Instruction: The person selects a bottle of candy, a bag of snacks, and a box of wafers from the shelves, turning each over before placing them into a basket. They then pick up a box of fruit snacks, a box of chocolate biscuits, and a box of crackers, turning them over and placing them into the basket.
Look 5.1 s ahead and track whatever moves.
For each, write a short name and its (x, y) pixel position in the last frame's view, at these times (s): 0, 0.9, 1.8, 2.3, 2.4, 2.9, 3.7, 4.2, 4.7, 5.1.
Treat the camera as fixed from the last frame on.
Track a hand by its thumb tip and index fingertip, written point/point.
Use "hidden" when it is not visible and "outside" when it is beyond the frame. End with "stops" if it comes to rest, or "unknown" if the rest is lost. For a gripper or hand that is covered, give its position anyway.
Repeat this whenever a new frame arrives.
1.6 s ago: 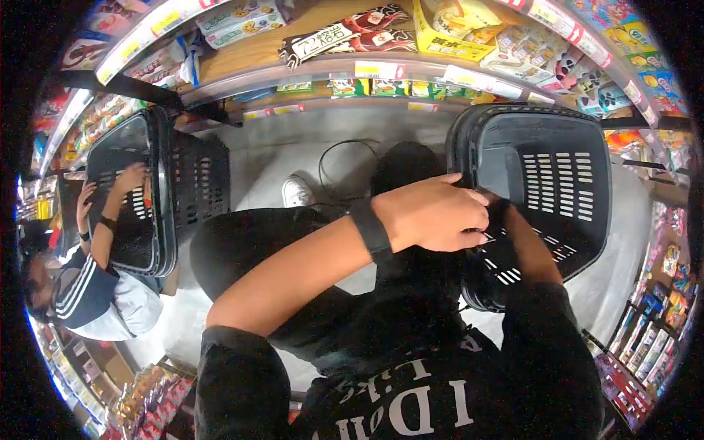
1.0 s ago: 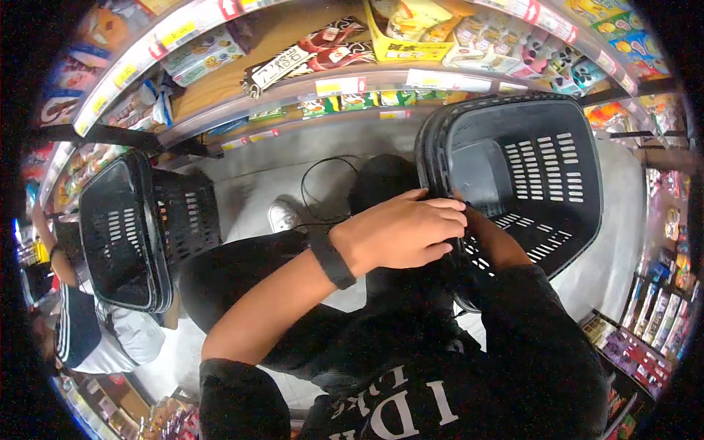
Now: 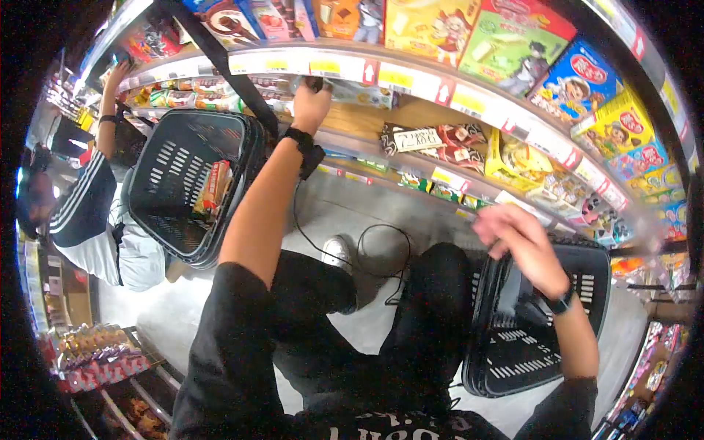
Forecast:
white cookie box with green lettering: (359, 90) (399, 114) (504, 242) (539, 290) (554, 297) (524, 313) (468, 293) hidden hidden hidden
left hand: (327, 84)/(321, 80) (370, 85)/(363, 68) (492, 207)/(487, 183) (526, 268)/(541, 239) (542, 276)/(561, 248) (531, 299)/(527, 280) (569, 285)/(562, 279) (546, 246)/(541, 246) (479, 184)/(474, 186) (482, 208)/(476, 198)
right hand: (496, 223)/(483, 217) (416, 128)/(417, 124) (521, 275)/(515, 251) (538, 323)/(537, 299) (547, 325)/(546, 303) (517, 325)/(512, 317) (463, 309)/(466, 304) (481, 306)/(480, 302) (526, 260)/(524, 262) (538, 245)/(538, 239)

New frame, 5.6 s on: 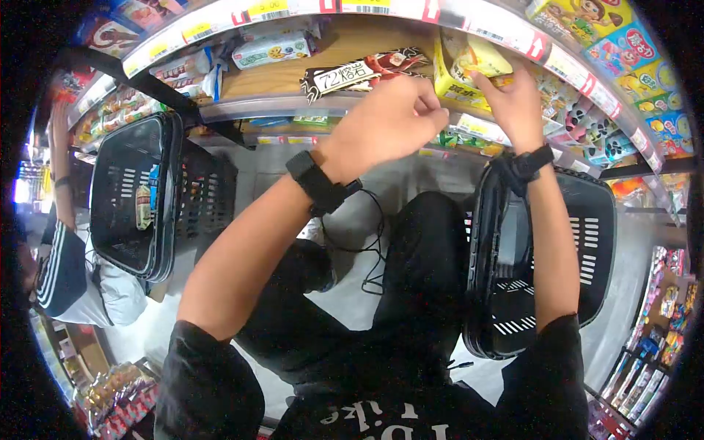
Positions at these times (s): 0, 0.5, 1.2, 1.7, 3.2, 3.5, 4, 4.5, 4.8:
long brown and white chocolate snack packet: (365, 71) (370, 68) (382, 142) (443, 187) (376, 107) (369, 78) (374, 77) (366, 77) (366, 77)
left hand: (439, 118)/(434, 117) (347, 91)/(336, 61) (311, 167)/(324, 118) (402, 194)/(394, 165) (343, 113)/(359, 79) (335, 86)/(342, 60) (363, 96)/(369, 79) (406, 128)/(408, 92) (470, 78)/(472, 77)
right hand: (476, 73)/(497, 59) (488, 112)/(523, 85) (495, 205)/(505, 172) (527, 207)/(514, 201) (526, 207)/(515, 185) (533, 166)/(529, 141) unknown

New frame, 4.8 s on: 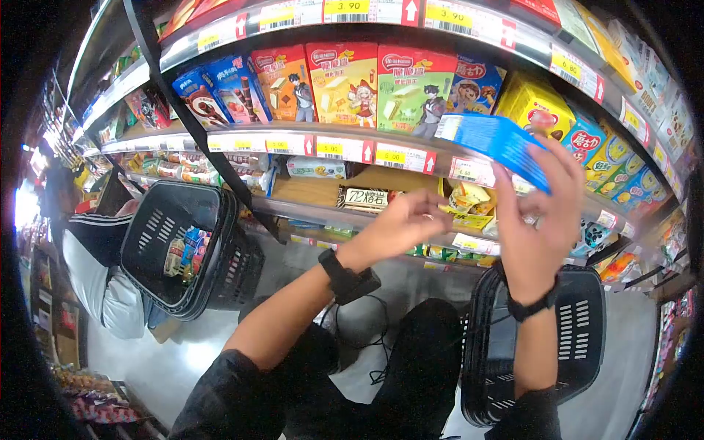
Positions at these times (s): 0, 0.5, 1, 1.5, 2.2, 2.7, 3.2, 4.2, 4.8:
dark blue mushroom biscuit box: (497, 148) (482, 277) (473, 261) (474, 257) (603, 288) (544, 316) (524, 319) (463, 322) (453, 321)
left hand: (443, 215)/(449, 211) (479, 278)/(488, 264) (473, 257)/(480, 251) (476, 260)/(484, 247) (601, 298)/(595, 293) (547, 323)/(542, 323) (521, 321)/(505, 319) (524, 300)/(520, 309) (523, 279)/(520, 287)
right hand: (505, 174)/(534, 145) (504, 254)/(512, 230) (498, 246)/(507, 224) (507, 255)/(502, 243) (625, 298)/(619, 282) (549, 327)/(548, 318) (530, 323)/(528, 318) (468, 334)/(468, 332) (449, 334)/(450, 332)

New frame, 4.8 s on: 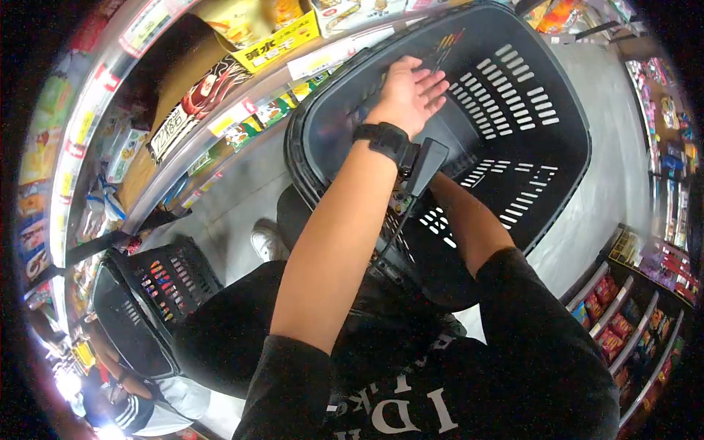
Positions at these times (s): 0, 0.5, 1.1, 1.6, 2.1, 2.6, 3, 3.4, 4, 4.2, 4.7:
yellow mushroom biscuit box: hidden hidden hidden hidden hidden (256, 87) (235, 97) (242, 108) (411, 141) (444, 152) (402, 140)
left hand: (423, 60)/(429, 71) (426, 57)/(437, 68) outside/(303, 3) (171, 121)/(194, 112) (116, 156)/(117, 112) (177, 168)/(172, 108) (184, 156)/(187, 108) (214, 145)/(210, 94) (347, 153)/(353, 108) (305, 117)/(342, 118) (242, 140)/(309, 136)
right hand: (391, 166)/(392, 162) (400, 158)/(401, 154) (403, 104)/(404, 98) unknown

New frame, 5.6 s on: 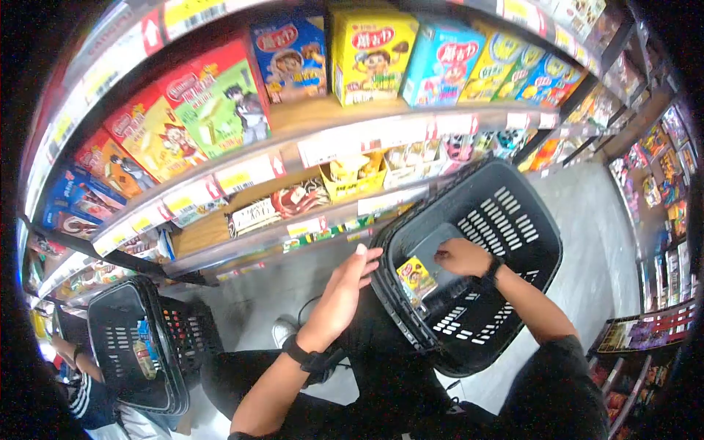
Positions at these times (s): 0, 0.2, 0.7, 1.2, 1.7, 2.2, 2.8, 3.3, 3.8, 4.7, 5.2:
light blue mushroom biscuit box: (444, 66) (444, 66) (445, 76) (437, 243) (407, 224) (407, 238) (452, 252) (419, 265) (414, 272) (426, 279) (426, 279)
yellow fish cracker box: (492, 68) (492, 68) (492, 68) (492, 68) (492, 68) (492, 68) (492, 68) (492, 68) (492, 68) (492, 68) (504, 89)
left hand: (357, 245)/(379, 251) (355, 239)/(376, 245) (353, 241)/(371, 243) (397, 279)/(375, 210) (374, 249)/(348, 210) (388, 257)/(360, 220) (404, 286)/(396, 260) (399, 291)/(391, 268) (399, 287)/(395, 262) (404, 302)/(403, 278) (400, 306)/(399, 281)
right hand: (436, 260)/(440, 257) (461, 198)/(463, 171) (455, 86)/(466, 42) (447, 241)/(449, 205) (426, 261)/(432, 214) (411, 280)/(435, 222) (448, 269)/(455, 238) (418, 287)/(426, 253) (416, 292)/(423, 260) (489, 81)/(520, 38) (497, 95)/(544, 87)

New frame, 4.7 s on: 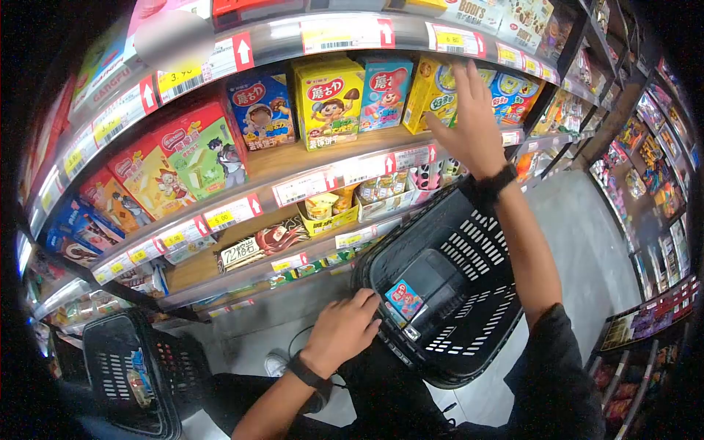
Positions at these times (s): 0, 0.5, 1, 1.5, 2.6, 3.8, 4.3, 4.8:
yellow fish cracker box: (437, 97) (454, 116) (389, 262) (371, 255) (353, 261) (352, 263) (354, 276) (354, 283)
left hand: (379, 323)/(376, 301) (375, 327)/(372, 305) (379, 311)/(356, 272) (355, 289)/(336, 251) (324, 269)/(362, 266) (366, 291)/(351, 265) (326, 276)/(311, 247) (333, 281)/(312, 247)
right hand: (435, 112)/(459, 66) (441, 124)/(483, 108) (393, 255)/(412, 217) (396, 271)/(382, 257) (385, 303)/(380, 288) (374, 315)/(378, 268) (393, 310)/(392, 268) (397, 310)/(395, 270)

